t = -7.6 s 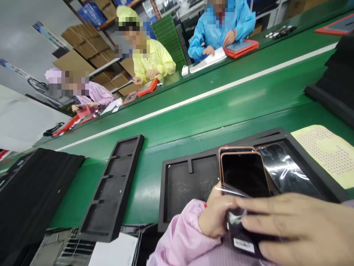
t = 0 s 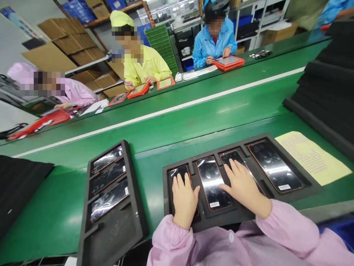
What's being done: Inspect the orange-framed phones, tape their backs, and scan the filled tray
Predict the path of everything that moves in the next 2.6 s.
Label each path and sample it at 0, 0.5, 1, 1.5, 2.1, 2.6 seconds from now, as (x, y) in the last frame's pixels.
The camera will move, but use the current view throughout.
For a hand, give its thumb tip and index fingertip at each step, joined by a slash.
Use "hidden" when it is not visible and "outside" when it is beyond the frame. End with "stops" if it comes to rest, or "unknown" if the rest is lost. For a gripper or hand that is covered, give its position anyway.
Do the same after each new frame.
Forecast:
orange-framed phone: (183, 189) (171, 201) (187, 187) (189, 190) stops
orange-framed phone: (213, 183) (213, 183) (213, 183) (198, 188) (214, 183) (213, 183)
orange-framed phone: (239, 171) (248, 160) (244, 175) stops
orange-framed phone: (275, 166) (275, 166) (273, 162) (295, 158) (273, 167) (273, 167)
left hand: (193, 185)/(186, 174) (161, 200)/(152, 188) (199, 186)/(194, 176) (197, 178)/(189, 160) (226, 201)/(228, 188) (229, 203)/(230, 195)
right hand: (225, 180)/(225, 166) (254, 164)/(247, 158) (261, 162)/(259, 157) (301, 154)/(296, 149) (306, 169)/(299, 165) (309, 171)/(302, 171)

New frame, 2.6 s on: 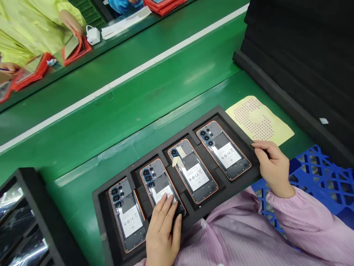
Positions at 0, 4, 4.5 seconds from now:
orange-framed phone: (161, 191) (145, 189) (145, 189)
left hand: (176, 215)/(178, 202) (164, 199)/(148, 196) (203, 213)/(188, 186)

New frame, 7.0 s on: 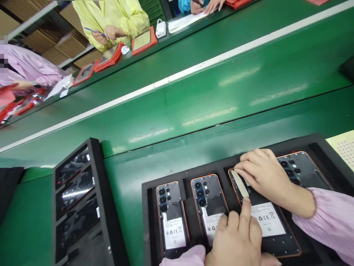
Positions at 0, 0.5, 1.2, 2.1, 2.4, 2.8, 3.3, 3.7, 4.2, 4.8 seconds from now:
beige tape strip: (240, 184) (240, 185) (240, 185) (245, 194) (247, 197) (244, 188) (242, 184) (240, 181) stops
left hand: (283, 264)/(251, 216) (283, 262)/(251, 214) (286, 260)/(251, 216) (283, 258)/(250, 216) (283, 261)/(251, 217) (287, 257)/(250, 216) (284, 254)/(255, 214) (288, 244)/(255, 197) (285, 244)/(255, 194) (283, 244)/(255, 194)
right hand: (237, 166)/(237, 171) (236, 168)/(237, 174) (239, 169)/(230, 174) (241, 185)/(238, 192) (245, 187)/(241, 194) (240, 173)/(230, 175) (244, 158)/(246, 161) (246, 164)/(252, 174) (257, 184)/(261, 192) (242, 167)/(249, 171)

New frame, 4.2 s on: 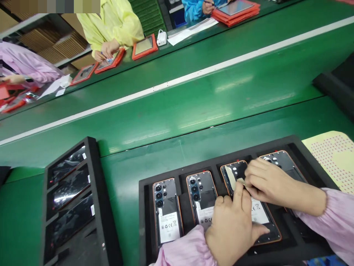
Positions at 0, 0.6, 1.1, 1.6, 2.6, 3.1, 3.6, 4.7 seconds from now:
orange-framed phone: (167, 212) (167, 212) (167, 212) (167, 212) (168, 231) (204, 227) (203, 237) (218, 265)
orange-framed phone: (203, 199) (203, 199) (203, 199) (203, 199) (203, 199) (219, 230) (214, 226) (223, 257)
orange-framed phone: (251, 201) (251, 201) (251, 201) (251, 201) (251, 201) (251, 201) (232, 198) outside
orange-framed phone: (288, 174) (288, 174) (288, 174) (288, 174) (330, 217) (295, 224) (262, 232) outside
left hand: (268, 233)/(243, 189) (267, 233)/(243, 190) (264, 221)/(252, 195) (315, 245)/(289, 208) (160, 215)/(158, 214) (195, 214)/(190, 216) (202, 214)/(196, 204) outside/(196, 240)
right hand: (244, 177)/(248, 185) (232, 164)/(238, 168) (293, 142)/(289, 144) (339, 166)/(324, 165) (321, 195)/(314, 193) unknown

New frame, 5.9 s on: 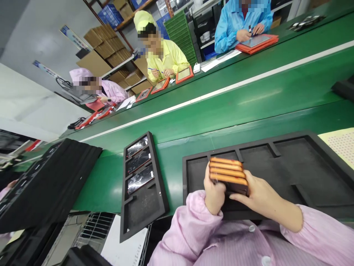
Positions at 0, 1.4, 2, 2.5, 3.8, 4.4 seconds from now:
orange-framed phone: (228, 180) (229, 176) (229, 183) (231, 184) (228, 183) (234, 174)
orange-framed phone: (228, 173) (234, 182) (235, 187) (237, 185) (232, 186) (238, 182)
orange-framed phone: (227, 167) (238, 185) (240, 189) (241, 185) (236, 188) (242, 188)
orange-framed phone: (226, 161) (238, 173) (239, 180) (241, 182) (238, 180) (242, 190)
left hand: (224, 173)/(222, 167) (226, 147)/(230, 148) (227, 150)/(231, 148) (227, 150)/(232, 150) (226, 151)/(230, 149) (220, 204)/(223, 170)
right hand: (235, 191)/(230, 173) (242, 181)/(235, 159) (242, 175)/(233, 167) (248, 175)/(233, 164) (253, 188)/(230, 186) (233, 190)/(233, 174)

